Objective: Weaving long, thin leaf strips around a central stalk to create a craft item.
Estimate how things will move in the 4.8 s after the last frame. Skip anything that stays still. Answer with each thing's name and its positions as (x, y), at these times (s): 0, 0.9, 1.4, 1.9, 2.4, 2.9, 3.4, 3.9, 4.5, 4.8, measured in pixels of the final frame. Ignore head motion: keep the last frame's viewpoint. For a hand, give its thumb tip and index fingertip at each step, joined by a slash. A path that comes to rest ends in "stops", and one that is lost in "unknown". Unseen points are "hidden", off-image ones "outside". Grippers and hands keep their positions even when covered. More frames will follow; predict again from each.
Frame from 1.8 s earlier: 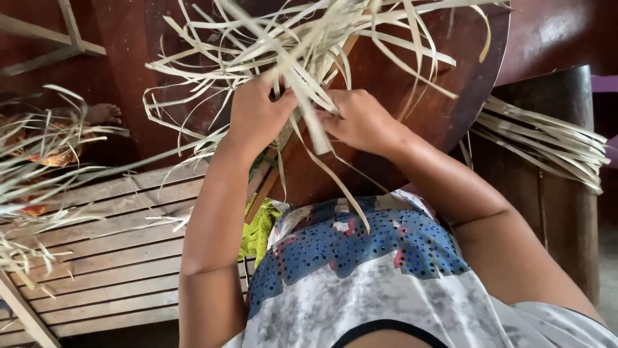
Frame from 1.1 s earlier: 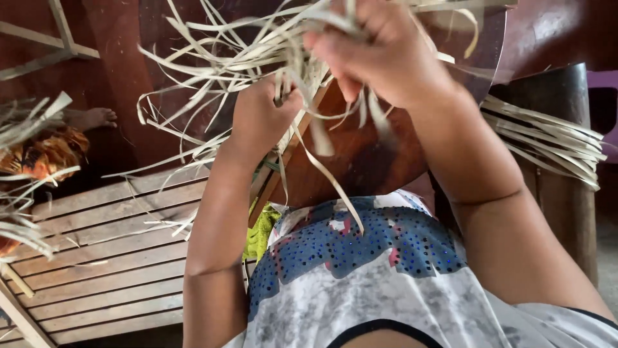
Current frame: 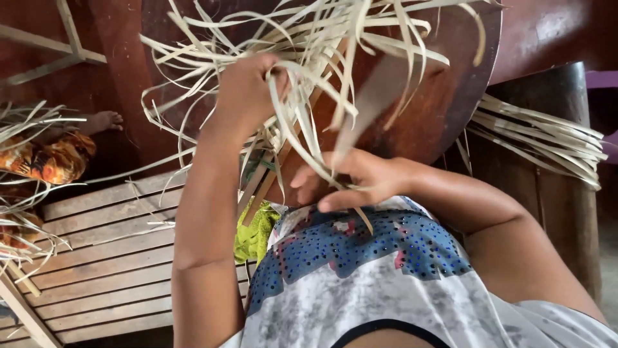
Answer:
left hand: (285, 77)/(293, 80) (225, 69)/(232, 78) (327, 139)/(321, 102) (317, 118)/(306, 104) (310, 118)/(304, 95) (287, 120)/(298, 122) (270, 113)/(278, 84) (248, 125)/(244, 121) (274, 103)/(268, 104) (264, 107)/(269, 104)
right hand: (323, 205)/(299, 182) (455, 164)/(439, 190) (298, 70)/(304, 88) (304, 81)/(313, 90) (311, 82)/(328, 90) (292, 132)/(304, 132) (260, 184)/(246, 162) (260, 154)/(248, 154) (297, 69)/(306, 72) (275, 79)/(275, 62)

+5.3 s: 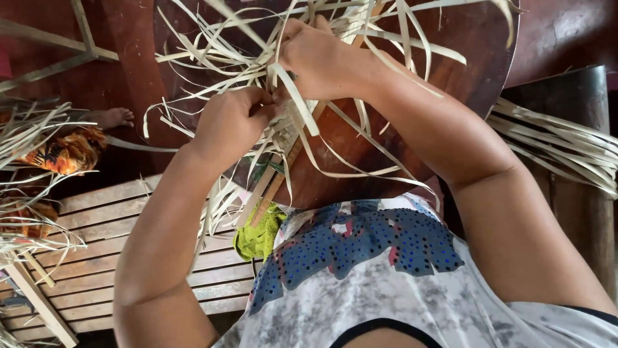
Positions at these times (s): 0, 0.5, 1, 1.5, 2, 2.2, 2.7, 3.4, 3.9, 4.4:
left hand: (276, 106)/(276, 112) (278, 107)/(278, 110) (280, 111)/(285, 115) (283, 111)/(287, 110) (288, 112)/(287, 111) (284, 110)/(282, 119) (287, 106)/(283, 117) (289, 99)/(291, 108) (294, 103)/(280, 119) (294, 101)/(279, 107)
right hand: (289, 91)/(300, 84) (305, 82)/(310, 92) (292, 128)/(295, 127) (304, 138)/(312, 132) (300, 98)/(296, 107) (302, 53)/(286, 61) (291, 93)/(307, 96) (311, 128)/(319, 120) (303, 85)/(298, 94) (297, 71)/(312, 74)

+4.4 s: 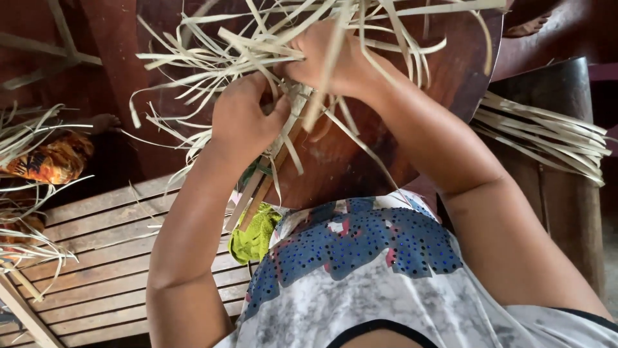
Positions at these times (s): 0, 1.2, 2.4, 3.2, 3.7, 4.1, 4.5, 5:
left hand: (282, 101)/(266, 108) (293, 98)/(283, 108) (294, 88)/(284, 106) (280, 3)/(287, 11) (239, 61)/(240, 85) (280, 131)/(255, 134) (266, 126)/(257, 129) (281, 132)/(262, 135)
right hand: (283, 70)/(299, 73) (303, 108)/(307, 107) (295, 70)/(302, 72) (316, 169)/(308, 166) (398, 173)/(386, 196) (278, 113)/(265, 104) (274, 125)/(290, 123) (274, 117)/(271, 105)

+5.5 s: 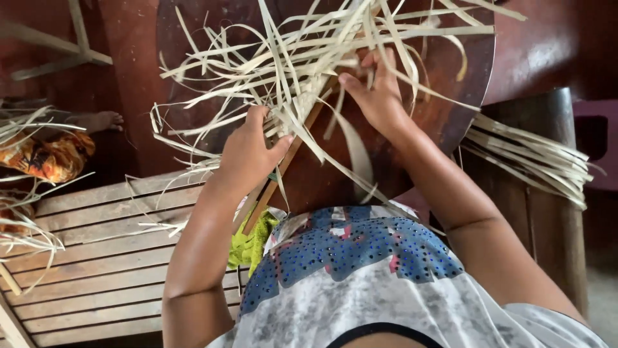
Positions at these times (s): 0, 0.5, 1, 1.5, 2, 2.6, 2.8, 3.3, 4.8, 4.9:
woven leaf-strip craft on a wooden stalk: (309, 92) (303, 100) (323, 132) (335, 163) (341, 145) (347, 135) (345, 141) (349, 150) (350, 169) (350, 170)
left hand: (291, 140)/(268, 117) (276, 161)/(254, 133) (290, 188)/(276, 159) (279, 202)/(277, 173) (298, 178)/(294, 170) (328, 198)/(313, 173) (325, 197)/(309, 173) (321, 208)/(304, 181) (322, 202)/(308, 197) (310, 203)/(302, 192)
right hand: (345, 81)/(360, 73) (323, 123)/(322, 106) (341, 156)/(343, 138) (402, 284)/(384, 251) (322, 167)/(317, 158) (333, 162)/(336, 156) (336, 171)/(338, 162) (332, 176)/(339, 170) (346, 198)/(352, 186) (349, 197)/(350, 187)

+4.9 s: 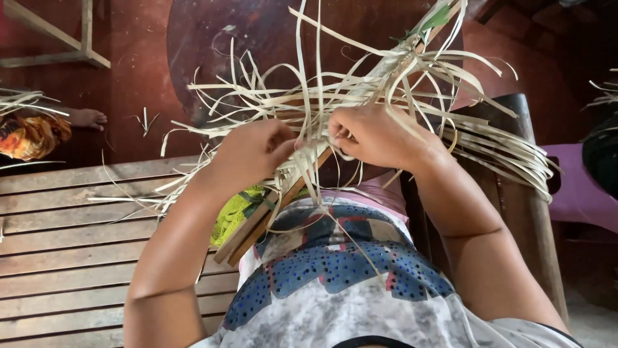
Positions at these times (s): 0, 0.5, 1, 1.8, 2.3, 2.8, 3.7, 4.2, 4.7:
woven leaf-strip craft on a wooden stalk: (340, 118) (364, 114) (366, 106) (355, 109) (357, 108) (353, 110) (344, 116) stops
left hand: (299, 147)/(291, 143) (351, 244)/(351, 241) (332, 140)/(342, 124) (311, 143)/(313, 132) (312, 139)/(310, 127) (289, 137)/(290, 138) (296, 150)/(295, 150) (295, 154)/(299, 158) (292, 148)/(296, 148)
right hand: (337, 145)/(339, 137) (279, 149)/(276, 155) (217, 133)/(207, 149) (341, 115)/(345, 106) (337, 119)/(344, 115) (336, 119)/(339, 117) (309, 136)/(312, 131) (296, 158)/(308, 161) (304, 143)/(305, 151)

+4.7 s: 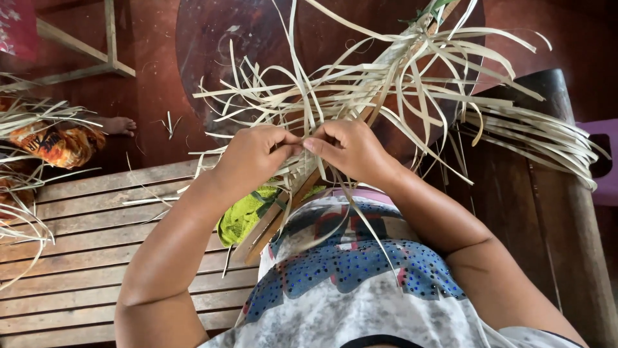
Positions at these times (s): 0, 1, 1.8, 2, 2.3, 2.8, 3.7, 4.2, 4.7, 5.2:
left hand: (297, 146)/(301, 147) (301, 144)/(300, 142) (305, 136)/(298, 146) (304, 137)/(297, 146) (308, 138)/(297, 144) (310, 138)/(304, 141) (307, 139)/(298, 149) (310, 138)/(305, 145) (314, 131)/(314, 139) (313, 135)/(307, 136)
right hand: (307, 142)/(309, 149) (312, 125)/(314, 123) (309, 178)/(307, 173) (306, 210)/(300, 208) (324, 194)/(317, 195) (315, 164)/(314, 167) (313, 116)/(328, 125) (320, 164)/(331, 164) (330, 166)/(345, 164) (335, 156)/(332, 155)

